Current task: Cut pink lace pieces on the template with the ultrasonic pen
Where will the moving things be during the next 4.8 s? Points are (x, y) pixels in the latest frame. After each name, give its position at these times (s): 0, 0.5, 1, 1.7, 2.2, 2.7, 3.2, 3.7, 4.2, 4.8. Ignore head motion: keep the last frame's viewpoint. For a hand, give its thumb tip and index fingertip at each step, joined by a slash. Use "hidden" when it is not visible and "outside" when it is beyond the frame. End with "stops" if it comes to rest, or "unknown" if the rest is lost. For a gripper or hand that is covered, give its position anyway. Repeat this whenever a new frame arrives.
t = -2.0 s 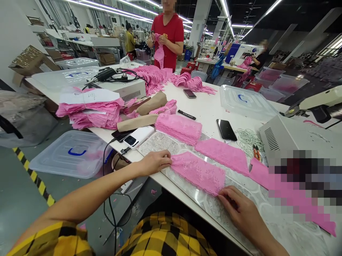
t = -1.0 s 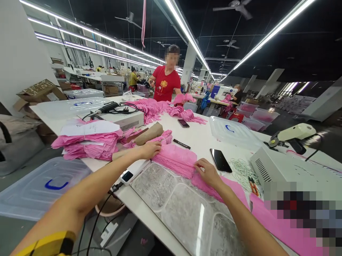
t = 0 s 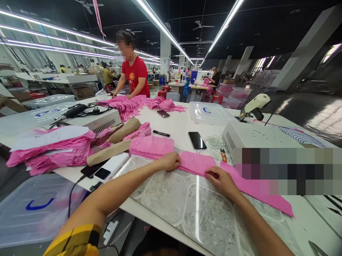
sheer pink lace piece: (197, 162) (199, 165) (197, 162) (187, 190) (187, 190) (187, 190) (187, 190) (187, 190) (187, 190) (185, 191)
left hand: (183, 167)/(183, 162) (184, 168)/(182, 164) (184, 161)/(183, 164) (148, 160)/(150, 160) (150, 152)/(150, 151) (153, 144)/(153, 141) (147, 147)/(149, 148) (148, 154)/(147, 156) (139, 156)/(142, 156) (156, 185)/(160, 186)
right hand: (206, 174)/(205, 175) (206, 177)/(206, 175) (199, 171)/(200, 167) (179, 173)/(179, 174) (155, 155)/(156, 152) (152, 150)/(154, 152) (153, 147)/(157, 151) (152, 147)/(156, 152) (161, 156)/(160, 156) (206, 207)/(202, 207)

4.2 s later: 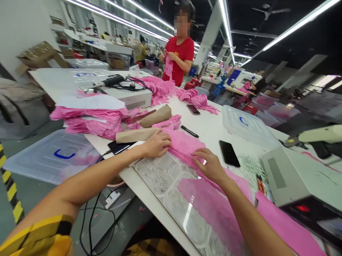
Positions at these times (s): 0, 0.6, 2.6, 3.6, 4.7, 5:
sheer pink lace piece: (211, 206) (205, 204) (206, 198) stops
sheer pink lace piece: hidden hidden (223, 182) (284, 183) outside outside
left hand: (168, 149)/(171, 150) (182, 189)/(184, 191) (207, 169)/(209, 163) (259, 192)/(250, 187) outside (263, 231)/(256, 230)
right hand: (193, 158)/(190, 158) (240, 242)/(232, 238) (218, 184)/(216, 179) (304, 174)/(295, 173) outside outside

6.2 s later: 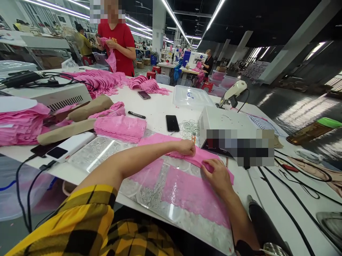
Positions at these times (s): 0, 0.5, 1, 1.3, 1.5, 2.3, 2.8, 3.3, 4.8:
sheer pink lace piece: (147, 173) (147, 173) (147, 173) (147, 173) (147, 173) (147, 173) (147, 173) (147, 173) (115, 162)
plain pink lining piece: (206, 159) (207, 163) (197, 190) (196, 191) (198, 192) (199, 191) (196, 187) (139, 161) (138, 163)
plain pink lining piece: hidden (207, 165) (196, 190) (196, 191) (198, 193) (199, 193) (196, 196) (192, 198) (178, 183)
left hand: (197, 157)/(197, 153) (188, 162)/(185, 165) (176, 190)/(174, 195) (174, 191)/(172, 196) (183, 214)/(183, 202) (188, 203)/(187, 207) (188, 200)/(188, 204) (151, 147)/(152, 164) (143, 173)/(153, 174)
right hand: (203, 165)/(202, 162) (214, 180)/(210, 176) (215, 210)/(207, 204) (216, 215)/(207, 207) (215, 215)/(207, 208) (216, 219)/(210, 207) (212, 204)/(207, 198) (150, 161)/(142, 160) (176, 185)/(174, 187)

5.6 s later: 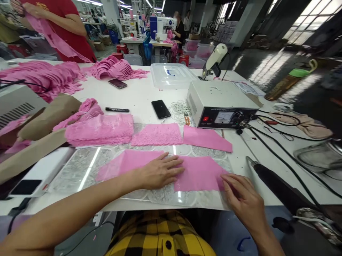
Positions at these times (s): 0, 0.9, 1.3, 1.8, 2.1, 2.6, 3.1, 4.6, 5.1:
black ultrasonic pen: (275, 186) (275, 186) (284, 190) (295, 194) (299, 190) outside outside hidden hidden
sheer pink lace piece: (200, 187) (217, 181) (225, 184) (225, 184) (225, 184) (225, 184) (225, 184) hidden hidden
left hand: (177, 180)/(184, 169) (190, 181)/(200, 170) (214, 186)/(226, 179) (214, 186)/(226, 183) (214, 186)/(224, 184) (213, 186)/(226, 186) (213, 187)/(226, 187) (215, 189)/(226, 186) (172, 188)/(184, 183)
right hand: (225, 182)/(221, 177) (239, 185)/(236, 178) unknown

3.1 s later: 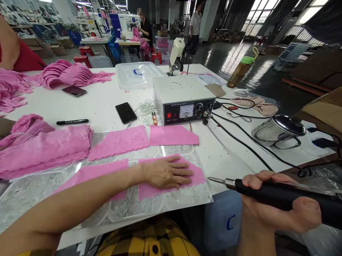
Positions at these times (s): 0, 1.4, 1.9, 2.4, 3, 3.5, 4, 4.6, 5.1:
black ultrasonic pen: (286, 197) hidden hidden (172, 209) (156, 214) (153, 212) (154, 212) (127, 211) (131, 207)
left hand: (180, 188)/(192, 184) (180, 190)/(192, 183) (134, 202)/(149, 192) (136, 215)/(149, 200) (136, 216)/(149, 199) (136, 215)/(149, 199) (116, 202)/(131, 189) (108, 213)/(121, 192) (110, 215)/(121, 192)

